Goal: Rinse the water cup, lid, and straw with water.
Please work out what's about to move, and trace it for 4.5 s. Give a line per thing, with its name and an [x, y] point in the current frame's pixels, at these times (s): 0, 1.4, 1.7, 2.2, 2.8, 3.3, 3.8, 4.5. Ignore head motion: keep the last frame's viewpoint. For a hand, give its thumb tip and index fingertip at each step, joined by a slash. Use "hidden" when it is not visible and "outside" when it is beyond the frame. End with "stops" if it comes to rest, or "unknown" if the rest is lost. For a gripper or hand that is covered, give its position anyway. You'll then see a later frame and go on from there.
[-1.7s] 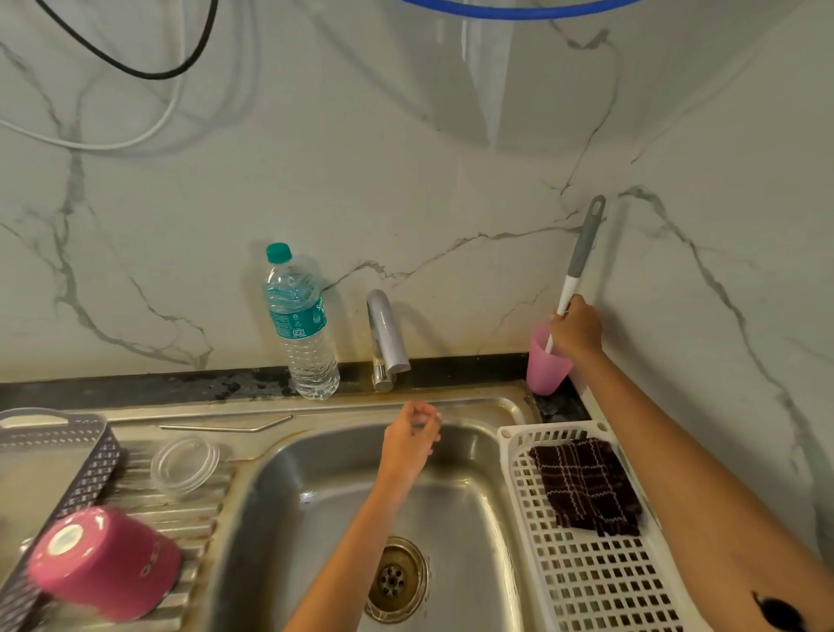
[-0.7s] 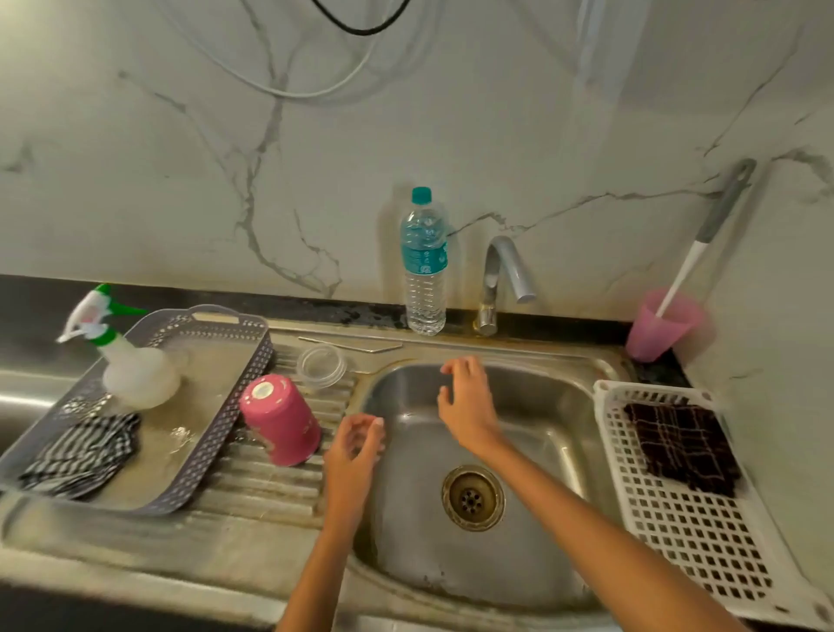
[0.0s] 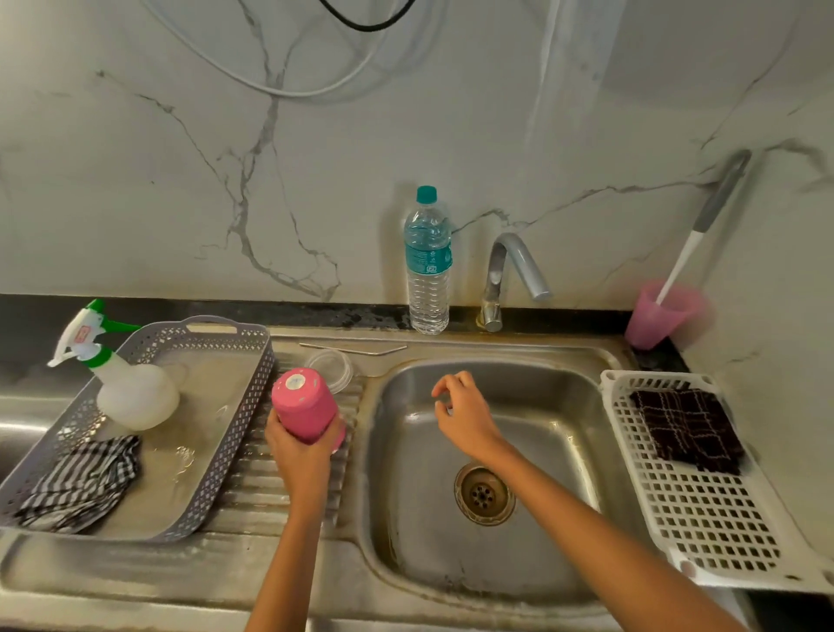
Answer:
pink cartoon tumbler: [308, 408] [479, 387] [502, 389] [498, 375] [483, 380] [484, 378] [498, 379] [492, 389]
left hand: [348, 421]/[290, 400] [502, 412]/[468, 367] [502, 420]/[495, 362] [491, 386]/[455, 365] [488, 346]/[497, 368] [484, 347]/[481, 373] [487, 340]/[486, 361] [499, 352]/[495, 368]
right hand: [439, 402]/[435, 398] [501, 363]/[497, 349] [503, 367]/[512, 364] [526, 359]/[531, 368] [492, 373]/[504, 349] [490, 384]/[503, 353] [495, 362]/[511, 345] [498, 362]/[504, 339]

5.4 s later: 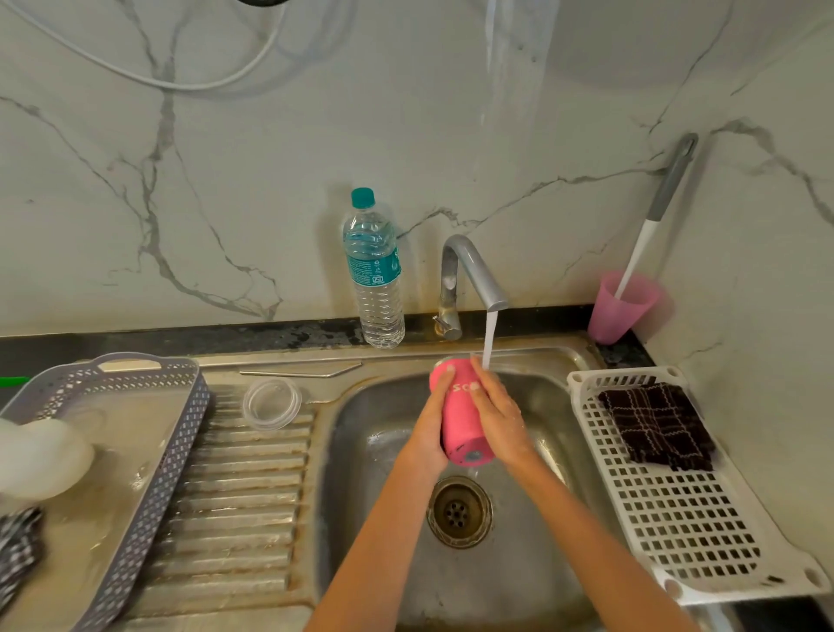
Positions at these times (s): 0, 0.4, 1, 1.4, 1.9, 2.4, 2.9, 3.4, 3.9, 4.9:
pink cartoon tumbler: [463, 412] [460, 410] [477, 402] [465, 407] [449, 403] [437, 405] [447, 423] [487, 408] [440, 404] [457, 410]
left hand: [457, 371]/[477, 387] [451, 372]/[467, 390] [488, 433]/[473, 371] [424, 392]/[424, 407] [436, 394]/[434, 402] [415, 399]/[434, 417] [441, 398]/[409, 390] [506, 402]/[485, 368] [414, 392]/[434, 412] [446, 411]/[474, 437]
right hand: [468, 382]/[469, 358] [469, 390]/[476, 380] [463, 439]/[486, 369] [448, 432]/[485, 374] [467, 411]/[474, 410] [462, 395]/[459, 405] [484, 400]/[470, 415] [503, 405]/[482, 415] [455, 410]/[455, 407] [441, 406]/[463, 380]

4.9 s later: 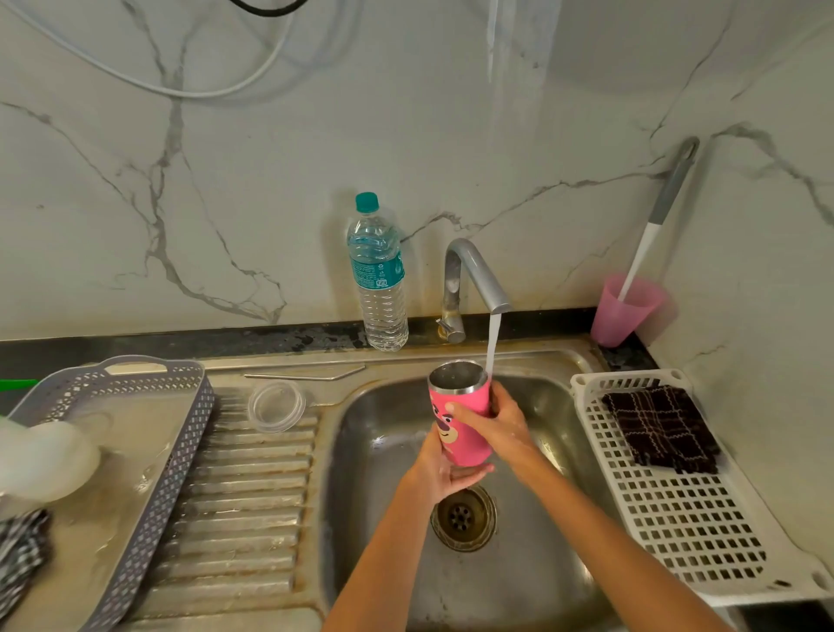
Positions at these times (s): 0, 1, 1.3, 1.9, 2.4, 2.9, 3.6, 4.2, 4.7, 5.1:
pink cartoon tumbler: [461, 413] [487, 424] [484, 426] [392, 472] [258, 460] [248, 464] stops
clear round plastic lid: [276, 405] [276, 405] [276, 405] [276, 405] [276, 405] [276, 405] [295, 406] [467, 405] [465, 396] [472, 397]
left hand: [450, 415]/[478, 441] [489, 385]/[489, 395] [489, 410]/[473, 405] [406, 495]/[385, 435] [283, 467]/[246, 409] [263, 477]/[227, 421] [216, 422]/[185, 403] [442, 384]/[477, 393] [449, 378]/[480, 393] [441, 381]/[479, 391]
right hand: [445, 409]/[466, 383] [504, 406]/[472, 427] [498, 394]/[487, 420] [418, 489]/[396, 427] [251, 511]/[280, 433] [285, 480]/[277, 435] [313, 402]/[320, 394] [484, 405]/[489, 404] [473, 410]/[465, 408] [468, 418]/[474, 419]

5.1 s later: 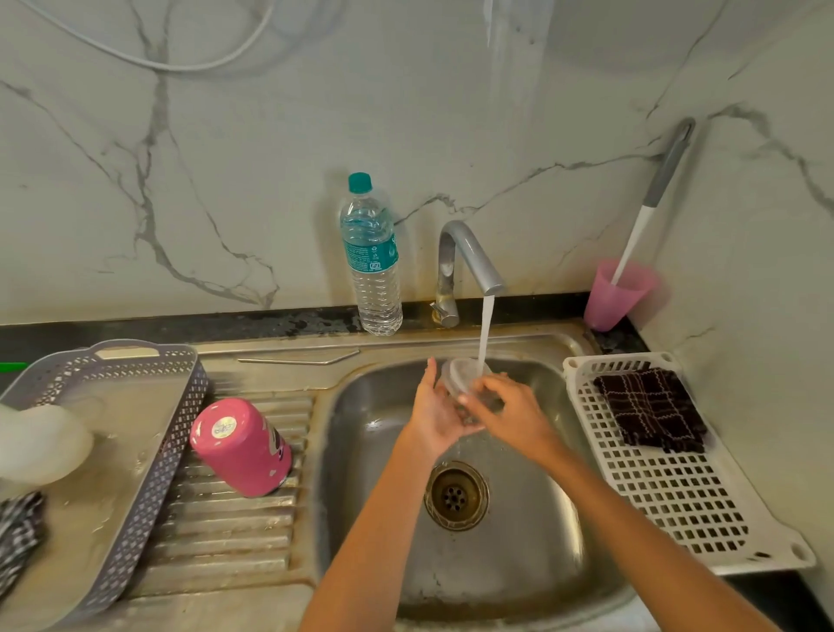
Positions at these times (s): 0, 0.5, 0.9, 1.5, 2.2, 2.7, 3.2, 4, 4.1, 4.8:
clear round plastic lid: [465, 379] [464, 388] [461, 385] [428, 410] [281, 397] stops
bent metal straw: [298, 362] [298, 362] [298, 362] [298, 362] [298, 362] [302, 366] [444, 364] [471, 389] [463, 387] [481, 407]
left hand: [435, 364]/[473, 373] [457, 361]/[467, 374] [447, 360]/[467, 373] [402, 393]/[430, 401] [361, 444]/[374, 441] [361, 441]/[371, 443] [440, 358]/[451, 357] [461, 408]/[462, 398] [450, 398]/[446, 388] [489, 356]/[490, 351]
right hand: [461, 399]/[467, 400] [458, 371]/[456, 370] [468, 368]/[471, 359] [414, 443]/[438, 374] [272, 425]/[290, 372] [337, 363]/[338, 363] [458, 423]/[452, 418] [490, 352]/[499, 332] [499, 365]/[497, 357] [479, 431]/[469, 430]

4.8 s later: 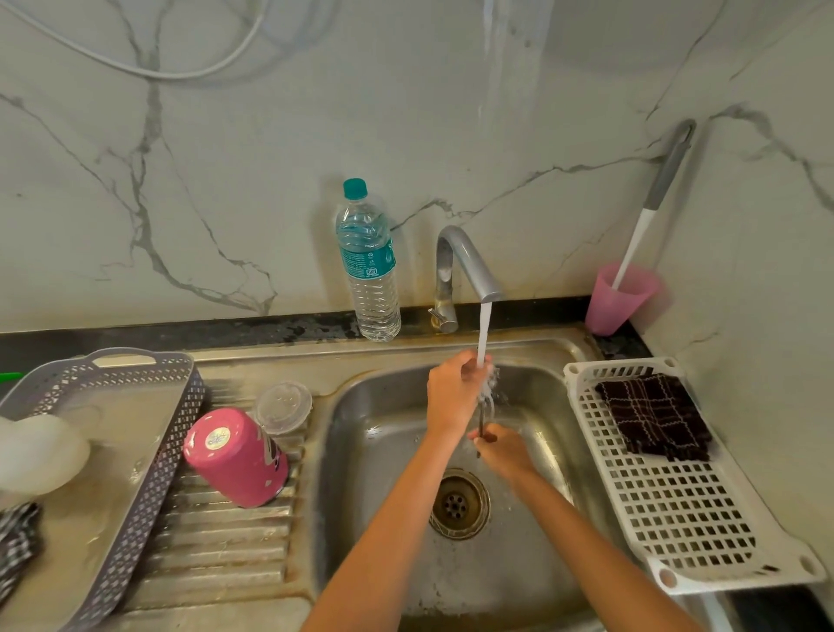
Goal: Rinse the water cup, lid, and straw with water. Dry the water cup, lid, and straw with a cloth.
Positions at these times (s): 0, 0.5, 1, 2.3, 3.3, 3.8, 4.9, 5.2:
pink cartoon tumbler: [236, 457] [236, 457] [236, 457] [236, 457] [236, 457] [236, 457] [332, 419] [454, 422]
bent metal straw: [481, 414] [473, 415] [445, 401] [307, 367] stops
left hand: [488, 362]/[489, 358] [477, 374]/[477, 371] [425, 358]/[414, 367] [382, 424]/[396, 428] [418, 416]/[429, 419] [377, 433]/[388, 443] [374, 422]/[305, 391] [489, 425]/[442, 388]
right hand: [479, 438]/[468, 437] [467, 430]/[462, 430] [472, 443]/[466, 431] [416, 379]/[405, 377] [446, 314]/[442, 311] [465, 413]/[456, 400] [453, 428]/[443, 426] [525, 424]/[519, 418]

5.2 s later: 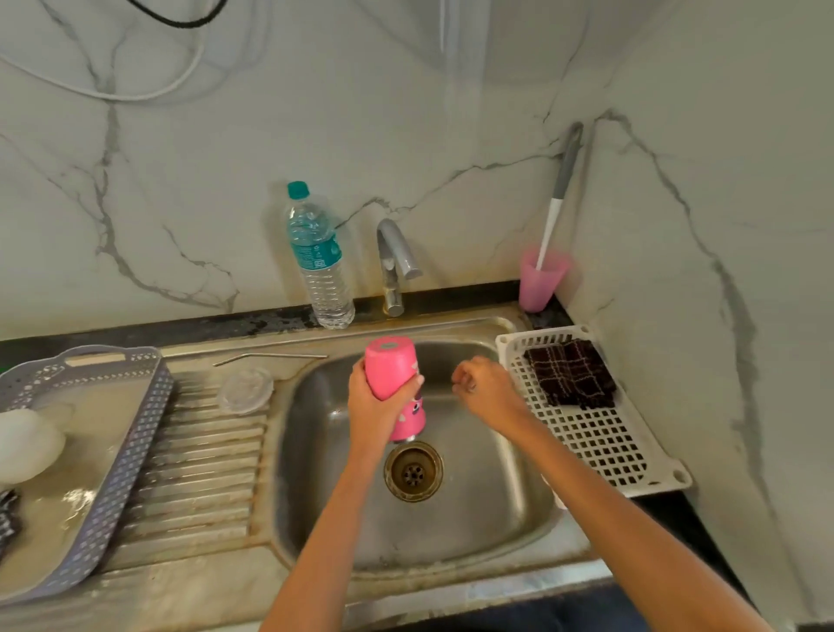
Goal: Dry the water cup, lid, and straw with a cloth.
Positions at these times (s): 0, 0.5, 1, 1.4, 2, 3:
pink cartoon tumbler: [395, 386] [444, 379] [440, 383] [435, 397] [431, 381] [425, 383]
dark maroon plaid cloth: [571, 373] [579, 363] [493, 337] [438, 354] [449, 343] [433, 336]
left hand: [423, 385]/[383, 358] [454, 352]/[438, 357] [423, 348]/[450, 366] [419, 357]/[444, 367] [421, 342]/[430, 349] [413, 338]/[417, 354]
right hand: [458, 386]/[454, 382] [549, 371]/[557, 354] [495, 345]/[491, 319] [434, 356]/[431, 333] [443, 330]/[445, 312] [425, 323]/[427, 310]

